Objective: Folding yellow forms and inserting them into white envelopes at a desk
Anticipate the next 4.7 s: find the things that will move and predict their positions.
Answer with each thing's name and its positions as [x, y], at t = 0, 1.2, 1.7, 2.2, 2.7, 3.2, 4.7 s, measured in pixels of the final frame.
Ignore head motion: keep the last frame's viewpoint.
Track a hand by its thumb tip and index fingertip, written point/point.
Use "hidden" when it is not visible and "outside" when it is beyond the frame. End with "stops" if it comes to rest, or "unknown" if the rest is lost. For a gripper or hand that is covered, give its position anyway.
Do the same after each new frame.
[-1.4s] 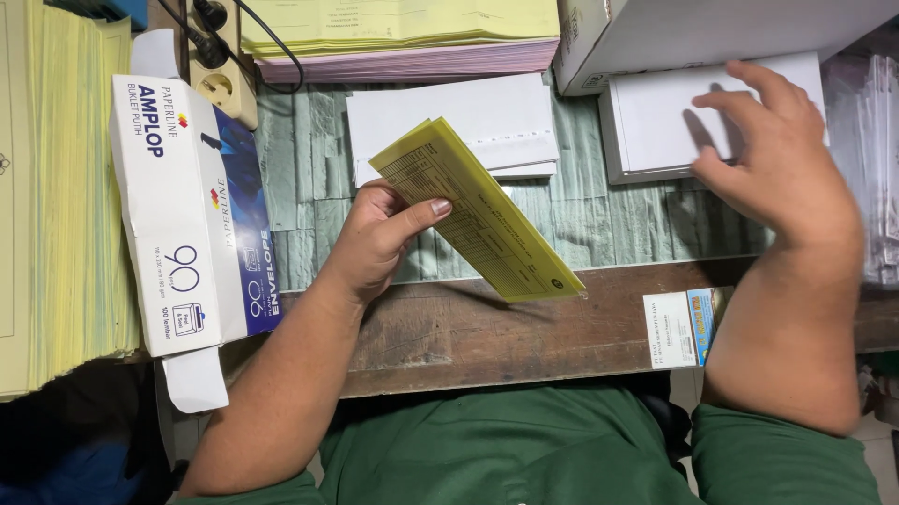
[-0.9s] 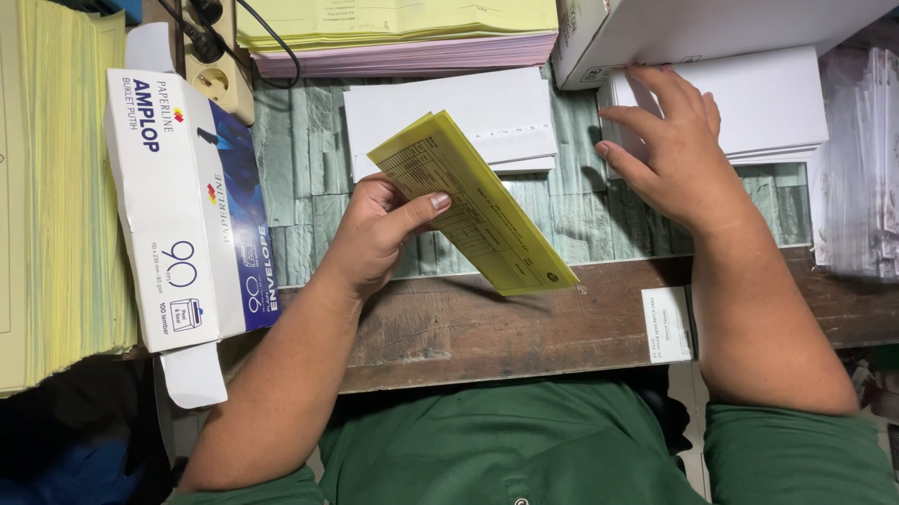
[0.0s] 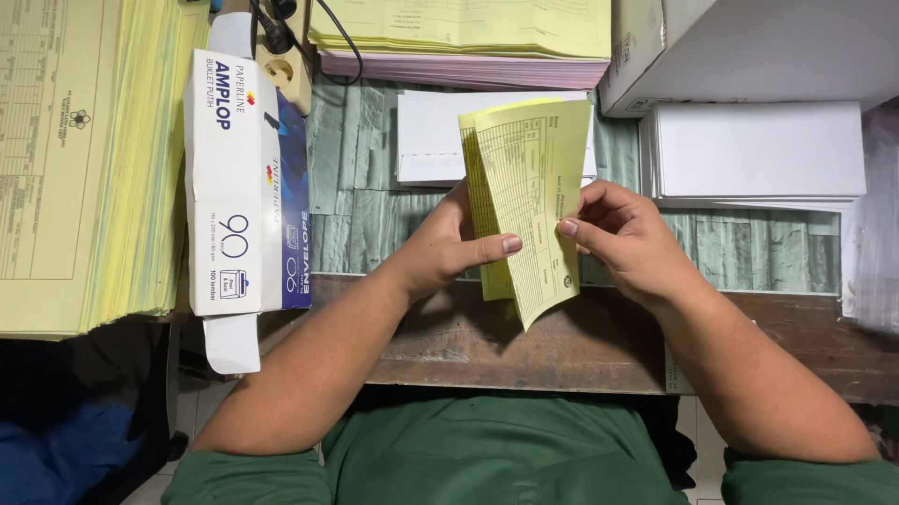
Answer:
yellow printed form: [528, 203] [578, 244] [560, 273] [522, 304] [521, 302] [516, 290] [509, 289]
left hand: [518, 246]/[522, 190] [515, 247]/[522, 248] [478, 299]/[440, 220] [468, 311]/[395, 224] [481, 334]/[479, 259] [473, 323]/[465, 246] [482, 334]/[413, 244]
right hand: [558, 223]/[565, 214] [627, 282]/[620, 227] [651, 298]/[671, 240] [635, 305]/[657, 254] [539, 328]/[555, 254] [528, 319]/[559, 249] [552, 323]/[599, 252]

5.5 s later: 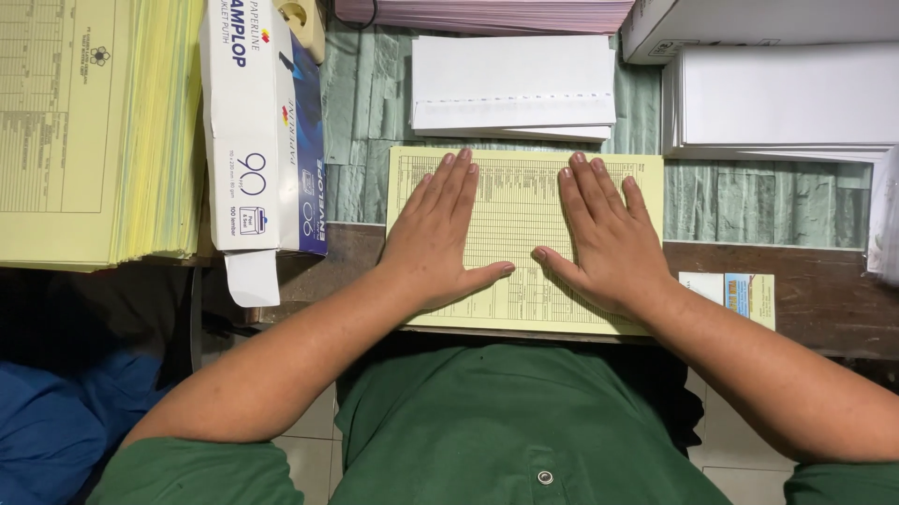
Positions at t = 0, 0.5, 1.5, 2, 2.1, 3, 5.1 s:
left hand: [514, 270]/[473, 171] [523, 282]/[494, 186] [531, 293]/[506, 184] [479, 284]/[438, 182] [507, 294]/[484, 193] [463, 357]/[475, 277] [472, 257]/[472, 229]
right hand: [531, 250]/[563, 174] [525, 253]/[550, 181] [513, 254]/[536, 178] [534, 253]/[566, 188] [519, 261]/[541, 194] [553, 349]/[537, 290] unknown

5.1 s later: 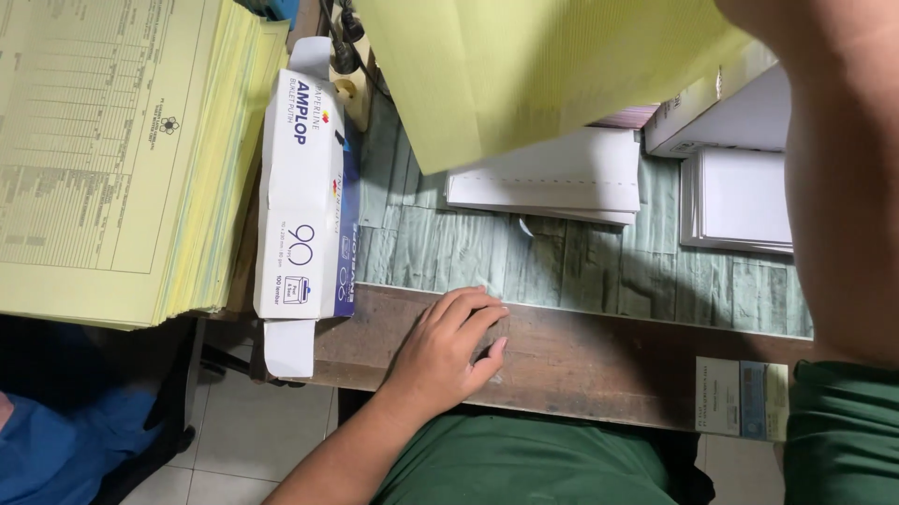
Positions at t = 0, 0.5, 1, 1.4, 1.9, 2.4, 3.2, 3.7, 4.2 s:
yellow printed form: hidden [560, 35] [544, 41] [524, 39] [520, 35] [520, 59] stops
white envelope: [545, 174] [545, 174] [545, 174] [545, 174] [545, 174] [545, 174] [598, 204] [630, 288] [623, 270]
pale yellow printed form: hidden hidden hidden hidden hidden hidden [576, 218] [649, 280] [615, 279]
left hand: [503, 340]/[506, 313] [503, 344]/[508, 320] [502, 344]/[507, 320] [502, 342]/[507, 319] [503, 343]/[506, 319] [503, 341]/[506, 318] [486, 369]/[493, 354] [622, 347]/[577, 203] [590, 306]/[568, 201]

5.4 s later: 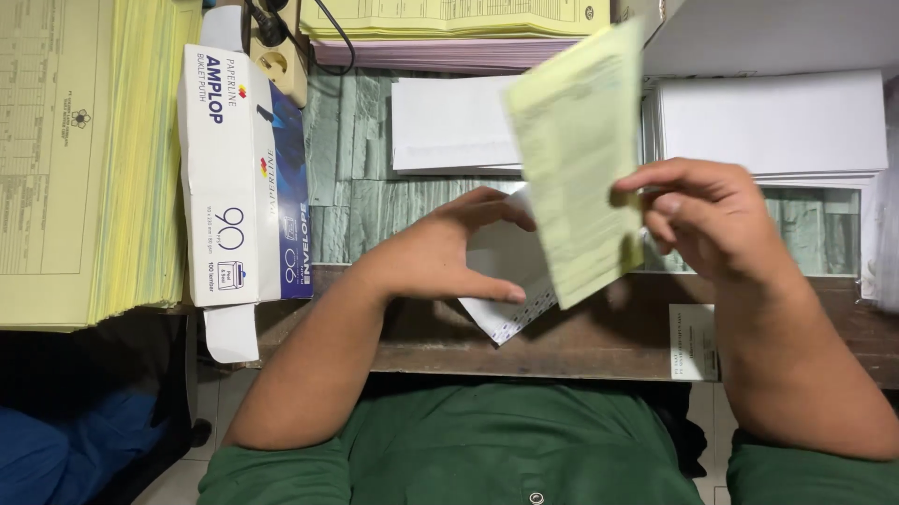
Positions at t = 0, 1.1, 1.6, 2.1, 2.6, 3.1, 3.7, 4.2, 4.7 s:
white envelope: [513, 267] [800, 123] [788, 105] [779, 119] [770, 115] [776, 125] stops
pale yellow printed form: [579, 161] [513, 192] [531, 209] [533, 212] [527, 204] [537, 192] [536, 194] [561, 161] [594, 147]
left hand: [521, 294]/[503, 253] [485, 200]/[511, 191] [512, 213]/[537, 200] [518, 216]/[541, 207] [519, 212]/[540, 204] [535, 231]/[531, 210] [522, 212]/[535, 237] [469, 187]/[482, 202] [487, 193]/[463, 126]
right hand: [654, 212]/[626, 188] outside [885, 137]/[873, 118] [850, 164]/[841, 126] [754, 148]/[739, 129] [578, 224]/[597, 181] [586, 199]/[583, 176] [650, 167]/[658, 139] [725, 145]/[730, 125]

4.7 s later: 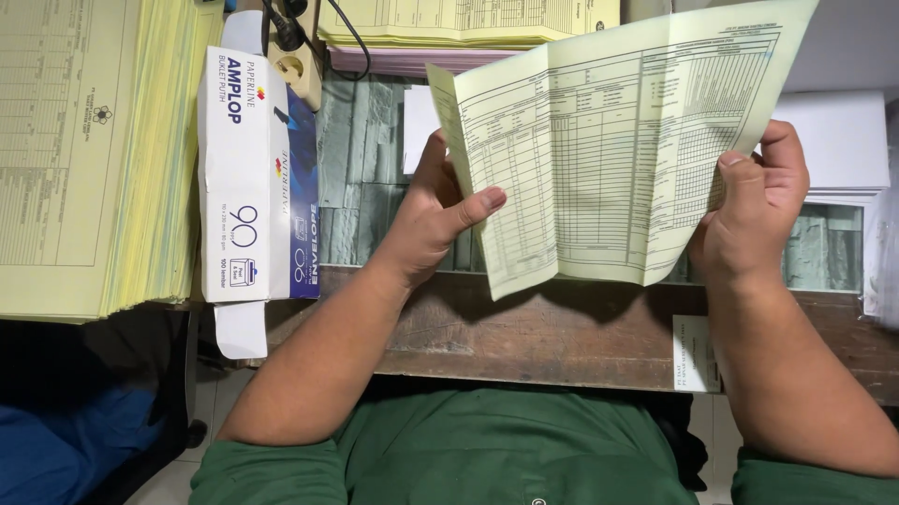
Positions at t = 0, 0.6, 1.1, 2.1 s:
pale yellow printed form: [601, 154] [599, 154] [589, 163] [527, 277]
left hand: [496, 196]/[474, 130] [452, 145]/[443, 163] [408, 149]/[385, 191] [539, 314]/[534, 237]
right hand: [730, 155]/[735, 136] [770, 126]/[766, 153] [792, 140]/[785, 169] [532, 294]/[546, 228]

